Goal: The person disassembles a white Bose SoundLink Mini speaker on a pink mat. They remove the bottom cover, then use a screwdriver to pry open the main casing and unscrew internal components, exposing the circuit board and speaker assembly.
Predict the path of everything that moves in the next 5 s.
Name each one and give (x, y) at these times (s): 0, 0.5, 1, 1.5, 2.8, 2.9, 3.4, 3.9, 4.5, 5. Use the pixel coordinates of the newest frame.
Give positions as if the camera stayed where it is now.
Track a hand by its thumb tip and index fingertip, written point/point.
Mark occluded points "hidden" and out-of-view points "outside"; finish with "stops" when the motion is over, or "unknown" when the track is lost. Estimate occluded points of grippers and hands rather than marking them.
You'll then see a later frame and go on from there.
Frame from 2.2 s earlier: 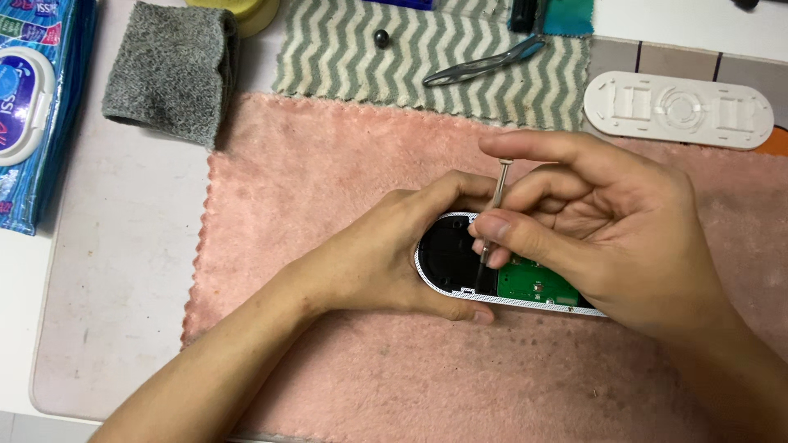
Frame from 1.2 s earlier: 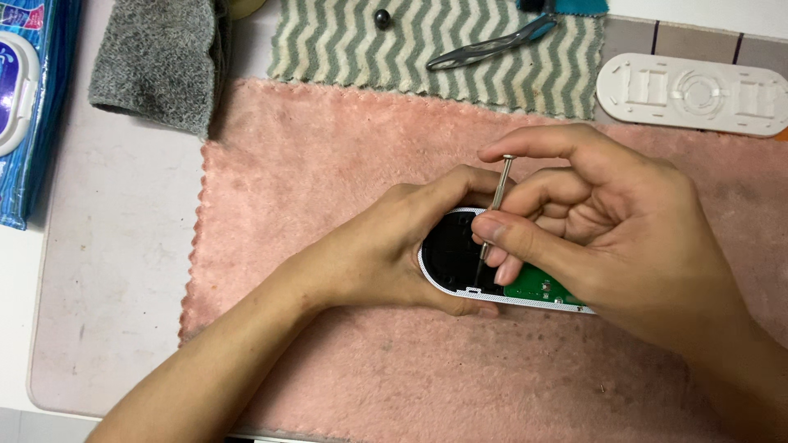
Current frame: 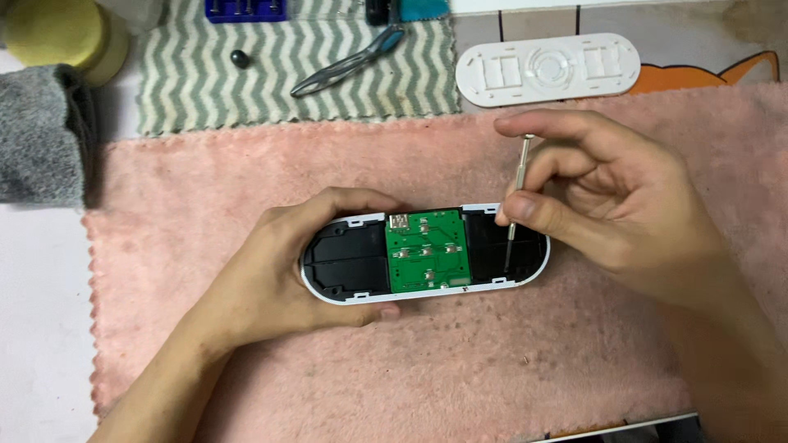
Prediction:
white oval speaker: (426, 252) (426, 253) (426, 254) (427, 254) (434, 282) (433, 291) (419, 267) (431, 265) (431, 252) (419, 268)
silver precision screwdriver: (517, 201) (512, 207) (512, 209) (509, 210) hidden hidden hidden hidden (556, 227) (489, 200)
left hand: (395, 318)/(397, 211) (394, 312)/(403, 213) (395, 310)/(405, 213) (396, 306)/(401, 211) (379, 371)/(397, 283) (375, 384)/(396, 284) (364, 315)/(331, 205) (383, 341)/(358, 207) (380, 341)/(354, 208) (371, 340)/(375, 220)
right hand: (511, 208)/(498, 125) (503, 216)/(496, 140) (503, 222)/(495, 144) (500, 222)/(493, 145) (545, 245)/(508, 225) (542, 236)/(501, 260) (507, 279)/(507, 254) (506, 313)/(498, 189) (500, 297)/(487, 196) (490, 190)/(436, 225)

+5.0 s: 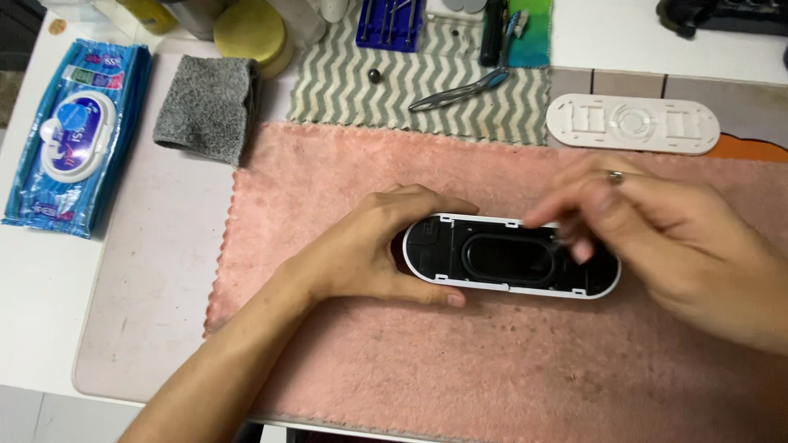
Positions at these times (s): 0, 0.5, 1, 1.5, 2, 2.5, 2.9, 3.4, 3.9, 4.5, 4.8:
silver precision screwdriver: (584, 209) (469, 219) (463, 223) (477, 209) (512, 252) (477, 270) (476, 269) (484, 264) (552, 281) (547, 278) (544, 276)
left hand: (458, 306)/(477, 212) (455, 303)/(470, 222) (457, 294)/(455, 241) (458, 300)/(469, 224) (455, 306)/(475, 221) (459, 301)/(475, 217) (457, 297)/(476, 212) (458, 305)/(478, 220) stops
right hand: (588, 200)/(530, 225) (456, 204)/(465, 202) (448, 219)/(456, 217) (468, 199)/(481, 202) (511, 253)/(502, 223) (480, 265)/(472, 252) (470, 258)/(465, 245) (473, 257)/(464, 242) (555, 273)/(546, 255) (542, 264)/(538, 255) (539, 263)/(535, 255)

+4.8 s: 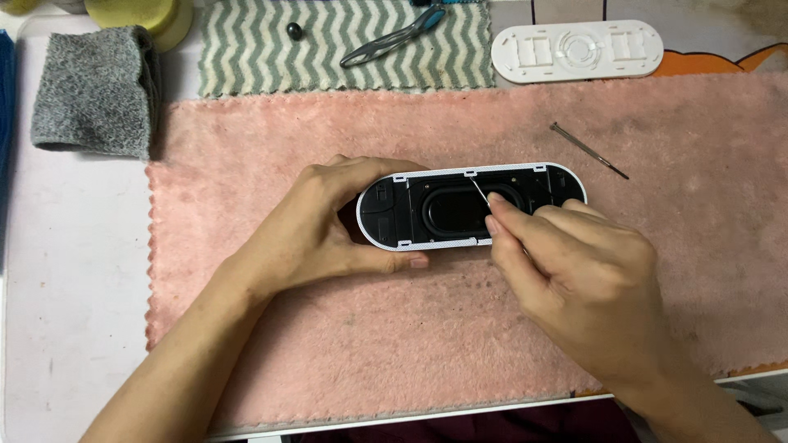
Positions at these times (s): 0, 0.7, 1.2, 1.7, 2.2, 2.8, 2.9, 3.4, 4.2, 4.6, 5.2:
silver precision screwdriver: (505, 225) (508, 206) (506, 206) (520, 197) (612, 220) (580, 220) (579, 221) (567, 205) (561, 188) (629, 194) (568, 158)
left hand: (426, 271)/(431, 180) (426, 269)/(432, 177) (426, 272)/(431, 176) (425, 273)/(430, 178) (427, 268)/(430, 173) (448, 264)/(451, 173) (447, 265)/(450, 173) (444, 266)/(447, 173) (442, 268)/(447, 174) (442, 267)/(448, 174) (445, 259)/(451, 175)
right hand: (498, 212)/(492, 204) (506, 212)/(498, 195) (507, 219)/(488, 196) (507, 198)/(494, 191) (589, 204)/(582, 202) (567, 205)/(569, 209) (563, 203)/(560, 200) (581, 196)/(572, 146) (589, 178)/(545, 127) (591, 205)/(600, 189) (559, 145)/(558, 76)

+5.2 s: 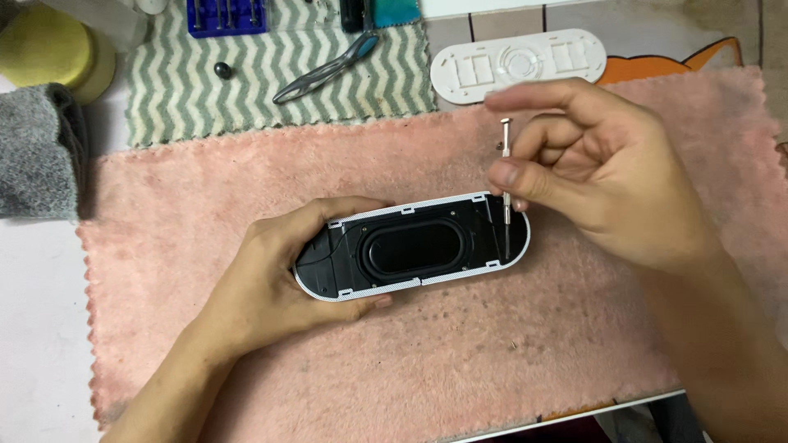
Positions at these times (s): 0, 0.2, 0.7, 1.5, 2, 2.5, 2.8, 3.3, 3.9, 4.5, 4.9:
white oval speaker: (411, 246) (414, 244) (416, 243) (415, 244) (407, 248) (395, 250) (400, 255) (398, 260) (391, 253) stops
silver precision screwdriver: (506, 188) (496, 195) (501, 195) (505, 210) (479, 194) (384, 210) (397, 202) (437, 263) (408, 244) (333, 229) (312, 252)
left hand: (389, 304)/(389, 215) (396, 305)/(386, 201) (406, 291)/(387, 208) (406, 295)/(383, 212) (397, 311)/(374, 207) (382, 315)/(362, 208) (386, 312)/(366, 210) (343, 297)/(383, 254) (381, 303)/(364, 213) (375, 308)/(360, 223) (375, 311)/(359, 216)
right hand: (495, 176)/(488, 104) (482, 191)/(482, 130) (480, 204)/(497, 136) (484, 222)/(508, 150) (464, 194)/(483, 129) (366, 211)/(368, 146) (380, 204)/(370, 114) (431, 299)/(414, 233) (390, 243)/(403, 205) (317, 228)/(295, 173) (291, 254)/(278, 202)

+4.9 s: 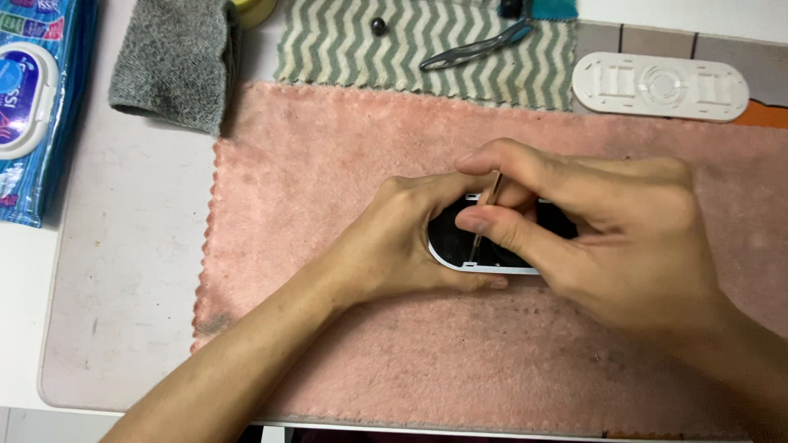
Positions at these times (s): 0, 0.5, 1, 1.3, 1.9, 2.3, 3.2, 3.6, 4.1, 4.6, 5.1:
white oval speaker: (529, 234) (546, 232) (543, 188) (541, 191) (533, 223) (529, 226) (549, 218) (537, 223) stops
silver precision screwdriver: (485, 214) (734, 155) (678, 166) (651, 172) (606, 181) (600, 182) (685, 215) (530, 231) (521, 236) (521, 235) (519, 244)
left hand: (504, 287)/(506, 194) (504, 290)/(496, 179) (513, 236)/(500, 128) (485, 246)/(479, 135) (490, 243)/(488, 161) (479, 209)/(488, 176) (457, 161)/(491, 170) (478, 201)/(496, 174) stops
right hand: (459, 211)/(468, 159) (727, 157)/(712, 82) (569, 244)/(600, 147) (577, 252)/(601, 145) (578, 237)/(555, 174) (575, 229)/(553, 186) (725, 216)/(662, 206) (540, 240)/(536, 208) (517, 237)/(512, 214) (517, 240)/(515, 217) (503, 220)/(494, 215)

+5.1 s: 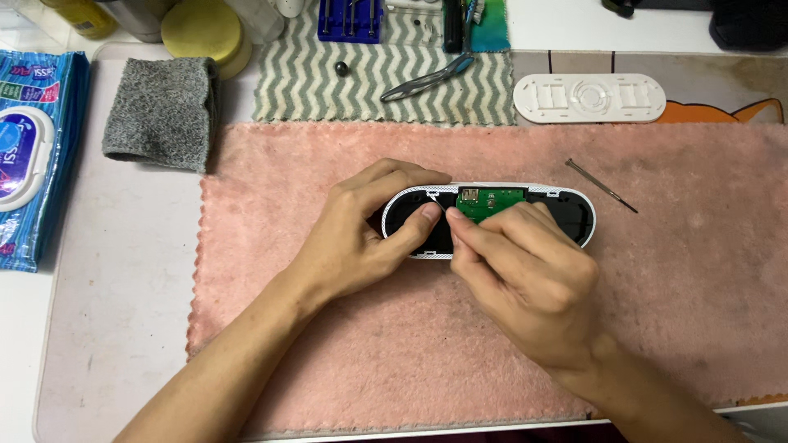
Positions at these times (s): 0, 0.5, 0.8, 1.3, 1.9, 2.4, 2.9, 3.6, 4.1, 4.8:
white oval speaker: (489, 221) (490, 223) (491, 225) (482, 227) (475, 224) (475, 224) (473, 224) (472, 226) (487, 229) (491, 218)
silver precision screwdriver: (474, 239) (482, 242) (483, 241) (543, 246) (463, 199) (456, 196) (454, 199) (445, 214) (557, 159) (577, 194)
right hand: (459, 220)/(449, 215) (469, 217)/(454, 215) (466, 227)/(451, 216) (510, 262)/(510, 244) (442, 213)/(447, 196) (436, 205)/(445, 181) (430, 213)/(443, 191) (436, 231)/(428, 216) (525, 176)/(538, 152) (556, 205)/(571, 142)

